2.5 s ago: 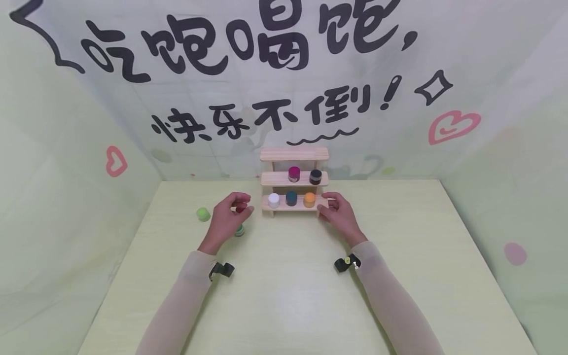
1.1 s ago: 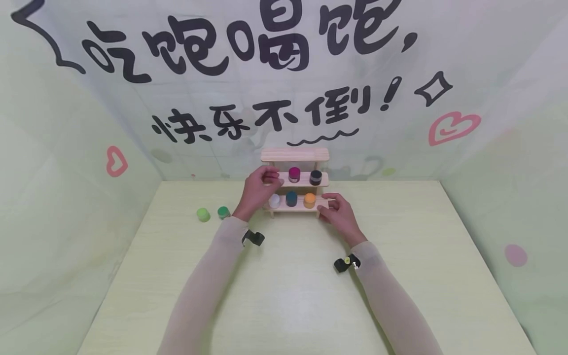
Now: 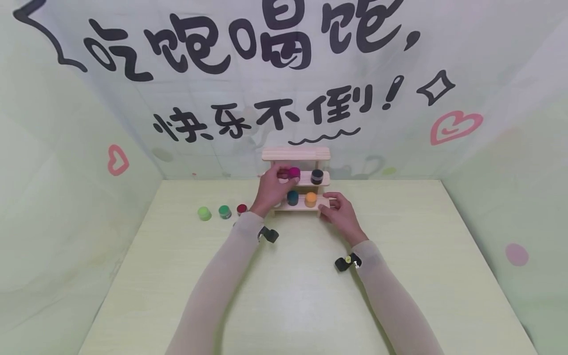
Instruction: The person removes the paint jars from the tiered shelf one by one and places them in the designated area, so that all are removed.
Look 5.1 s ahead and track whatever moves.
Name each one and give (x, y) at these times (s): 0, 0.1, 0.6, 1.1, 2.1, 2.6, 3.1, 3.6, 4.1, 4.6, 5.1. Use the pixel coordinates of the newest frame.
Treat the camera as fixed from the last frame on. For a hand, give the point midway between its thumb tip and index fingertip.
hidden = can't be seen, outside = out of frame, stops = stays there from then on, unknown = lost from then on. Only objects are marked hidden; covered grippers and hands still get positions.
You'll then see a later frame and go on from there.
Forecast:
magenta paint jar: (295, 175) (294, 175) (288, 177) (279, 179) (251, 196) (236, 205) (224, 210) (219, 222) (221, 228) stops
left hand: (296, 173) (296, 174) (291, 176) (281, 178) (253, 194) (239, 204) (225, 208) (219, 220) (221, 227) (220, 225) (221, 213)

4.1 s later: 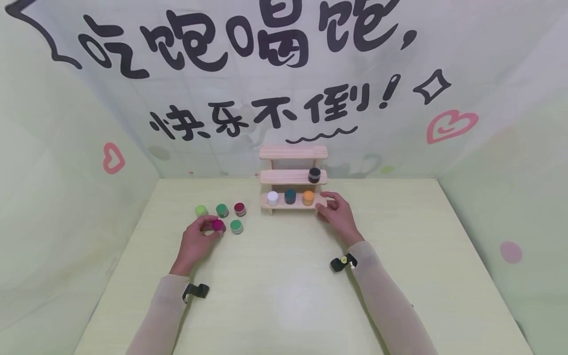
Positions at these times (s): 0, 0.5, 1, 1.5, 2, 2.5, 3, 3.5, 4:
left hand: (218, 226) (217, 224) (219, 212) (235, 201) (252, 189) (271, 181) (293, 174) (308, 170) (318, 175)

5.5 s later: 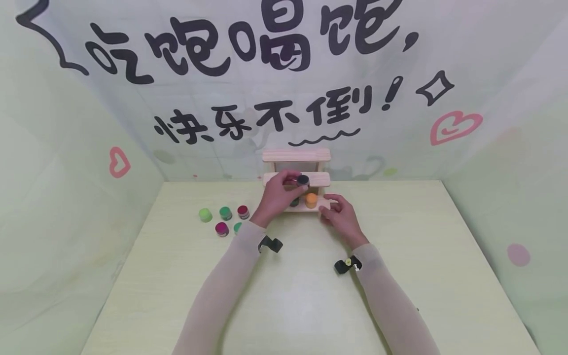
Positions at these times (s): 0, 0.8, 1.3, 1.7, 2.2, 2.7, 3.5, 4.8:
black paint jar: (303, 181) (273, 196) (255, 206) (238, 209) (221, 213) (206, 218) (200, 229) (202, 230)
left hand: (305, 182) (275, 195) (257, 206) (240, 208) (222, 212) (206, 217) (197, 228) (201, 215)

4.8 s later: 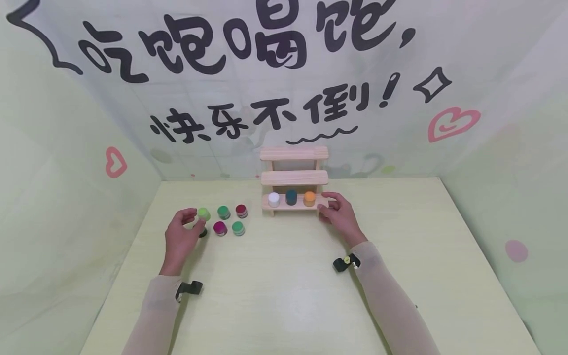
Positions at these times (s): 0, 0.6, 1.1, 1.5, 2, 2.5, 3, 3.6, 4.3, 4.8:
white paint jar: (273, 199) (273, 199) (273, 199) (273, 199) (273, 199) (275, 199) (273, 199) (266, 205) (255, 224) (243, 235)
left hand: (198, 215) (224, 202) (251, 194) (265, 195) (275, 195) (276, 198) (275, 197) (269, 203) (257, 225) (245, 236)

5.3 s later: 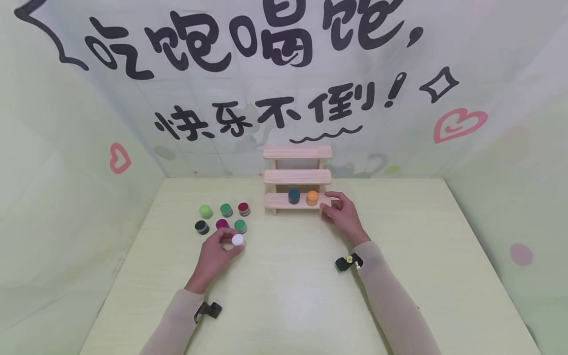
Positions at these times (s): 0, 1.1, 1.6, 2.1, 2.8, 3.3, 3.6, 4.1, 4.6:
left hand: (240, 242) (235, 240) (238, 229) (247, 220) (269, 204) (284, 195) (290, 193) (296, 195) (297, 195)

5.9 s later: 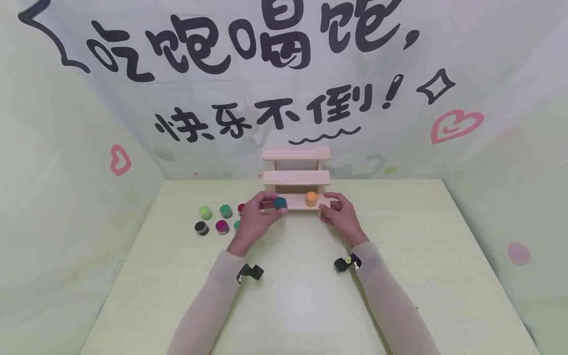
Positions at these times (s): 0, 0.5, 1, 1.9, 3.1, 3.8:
dark teal paint jar: (280, 204) (262, 208) (246, 214) (220, 229) (216, 248) (216, 247)
left hand: (283, 204) (264, 208) (247, 214) (220, 230) (216, 247) (214, 242)

